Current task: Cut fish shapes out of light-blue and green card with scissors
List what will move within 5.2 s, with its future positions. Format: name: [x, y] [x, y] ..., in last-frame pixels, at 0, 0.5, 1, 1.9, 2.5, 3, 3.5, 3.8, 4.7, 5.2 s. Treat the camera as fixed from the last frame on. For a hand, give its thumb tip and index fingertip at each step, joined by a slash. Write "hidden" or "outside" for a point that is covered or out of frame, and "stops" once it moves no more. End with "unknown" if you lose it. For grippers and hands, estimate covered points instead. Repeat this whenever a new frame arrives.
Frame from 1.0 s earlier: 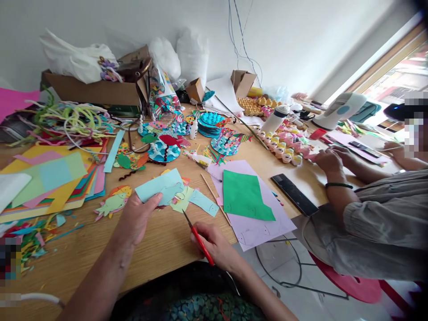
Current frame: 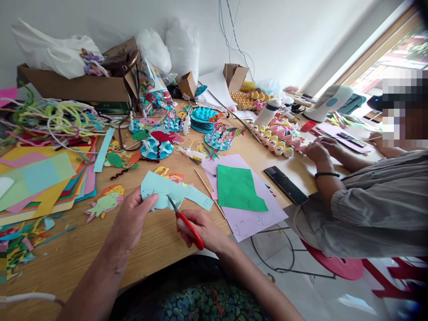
light-blue card fish: [160, 192] [164, 193] [165, 194] [165, 193] [164, 194] [163, 195] [163, 196] [164, 197] [166, 200] [164, 201]
left hand: [163, 195]/[160, 194] [169, 196]/[168, 197] [170, 196]/[169, 198] [170, 196]/[169, 199] [171, 196]/[169, 199] [170, 197]/[170, 198] [171, 199]/[171, 201] [171, 200]/[170, 203] [175, 203]/[176, 206] [174, 203]/[172, 209]
right hand: [172, 220]/[184, 233] [173, 215]/[181, 230] [175, 215]/[182, 229] [175, 216]/[185, 230] [173, 218]/[185, 232] [173, 223]/[185, 233] [173, 224]/[187, 234] [176, 223]/[186, 235] [179, 224]/[187, 237] [177, 226]/[191, 238]

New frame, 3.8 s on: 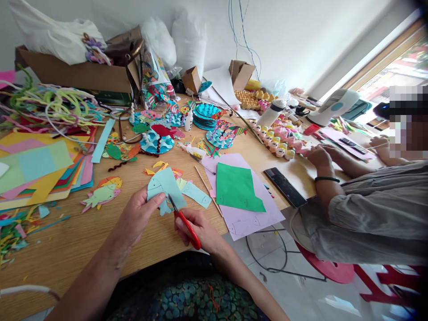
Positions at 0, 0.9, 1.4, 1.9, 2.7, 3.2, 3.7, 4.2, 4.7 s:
light-blue card fish: [161, 192] [163, 195] [162, 196] [161, 196] [162, 198] [163, 198] [164, 199] [164, 200] [167, 198]

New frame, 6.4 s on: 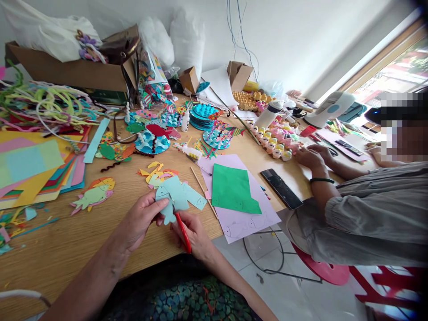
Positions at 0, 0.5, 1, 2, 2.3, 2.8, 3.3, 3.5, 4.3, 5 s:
light-blue card fish: [165, 202] [166, 204] [167, 207] [165, 211] [165, 212] [164, 213] [164, 215] [164, 216] [162, 219] [158, 223]

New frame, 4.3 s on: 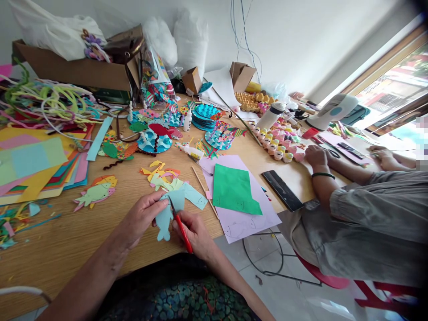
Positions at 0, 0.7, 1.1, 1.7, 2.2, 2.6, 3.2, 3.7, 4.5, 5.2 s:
red-handled scissors: [181, 226] [181, 227] [182, 227] [182, 229] [181, 230] [182, 231] [182, 233] [182, 233] [183, 234] [185, 219]
light-blue card fish: [163, 218] [160, 221] [160, 222] [156, 225] [151, 229] [147, 231] [142, 235] [139, 235] [137, 235] [142, 218]
left hand: [172, 200]/[170, 208] [170, 204]/[170, 209] [171, 204]/[170, 212] [169, 205]/[168, 211] [166, 211]/[166, 214] [164, 213]/[162, 214] [165, 217]/[161, 224] [163, 218]/[159, 224] [162, 224]/[153, 229] [153, 203]/[148, 209]
right hand: [169, 222]/[179, 232] [169, 224]/[181, 235] [171, 223]/[183, 236] [170, 225]/[184, 239] [169, 229]/[183, 240] [171, 229]/[185, 241] [172, 234]/[187, 243] [171, 236]/[188, 243] [171, 237]/[188, 241] [171, 222]/[180, 225]

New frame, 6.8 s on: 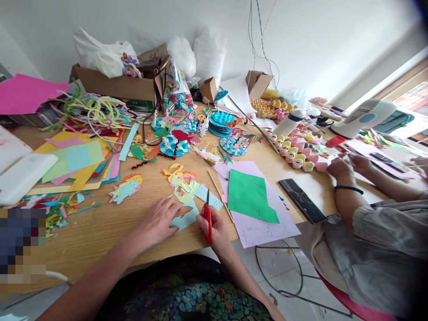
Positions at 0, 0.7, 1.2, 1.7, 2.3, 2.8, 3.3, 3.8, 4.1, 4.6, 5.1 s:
red-handled scissors: [208, 217] [207, 217] [206, 218] [221, 199] [205, 189] [209, 190] [214, 191] [211, 196] [211, 199] [223, 191] [206, 187]
light-blue card strip with fish outline: [209, 197] [209, 197] [209, 197] [209, 197] [200, 193] [209, 207] [210, 212] [207, 220] [204, 213] [195, 203] [187, 206]
light-blue card offcut: [187, 218] [188, 189] [183, 155] [186, 184] [181, 185] [181, 185] [181, 185] [181, 185] [181, 185] [181, 185] hidden
left hand: [175, 226]/[182, 215] [179, 194]/[180, 195] [181, 168]/[181, 170] [180, 183]/[186, 174] [196, 211]/[202, 201] [199, 208]/[199, 195] [200, 217]/[200, 200] [204, 229]/[208, 211] [203, 220]/[208, 209] [197, 198]/[196, 192] [188, 190]/[186, 196]
right hand: [196, 216]/[201, 221] [195, 216]/[200, 222] [195, 218]/[200, 223] [213, 208]/[216, 204] [209, 200]/[208, 188] [210, 199]/[208, 192] [215, 203]/[213, 193] [213, 207]/[212, 195] [213, 209]/[210, 200] [210, 196]/[216, 195] [190, 194]/[200, 189]

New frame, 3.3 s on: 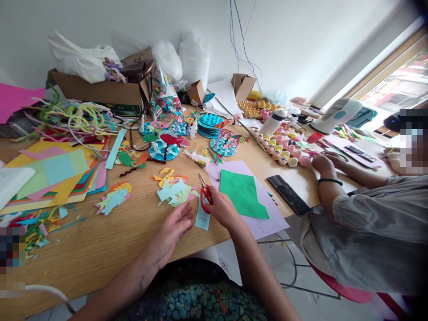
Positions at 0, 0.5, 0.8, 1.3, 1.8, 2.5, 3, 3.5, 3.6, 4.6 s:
red-handled scissors: [205, 193] [203, 198] [203, 201] [213, 193] [196, 191] [180, 201] [180, 201] [183, 202] [184, 202] [192, 188]
light-blue card strip with fish outline: [203, 215] [200, 223] [196, 216] [185, 208] [176, 213] [154, 194] [154, 197] [158, 197] [159, 197] [154, 184]
left hand: [192, 221]/[192, 203] [198, 233]/[201, 214] [196, 223]/[201, 212] [188, 202]/[187, 196] [178, 195]/[176, 201] [151, 180]/[148, 187] [158, 183]/[157, 185] [158, 184]/[159, 187] [157, 184]/[159, 188] [170, 193]/[166, 197]
right hand: [207, 205]/[205, 195] [205, 209]/[204, 197] [206, 211]/[202, 203] [201, 199]/[207, 197] [180, 199]/[190, 193] [163, 212]/[173, 206] [167, 213]/[174, 208] [168, 212]/[176, 207] [169, 212]/[176, 207] [175, 195]/[181, 193]

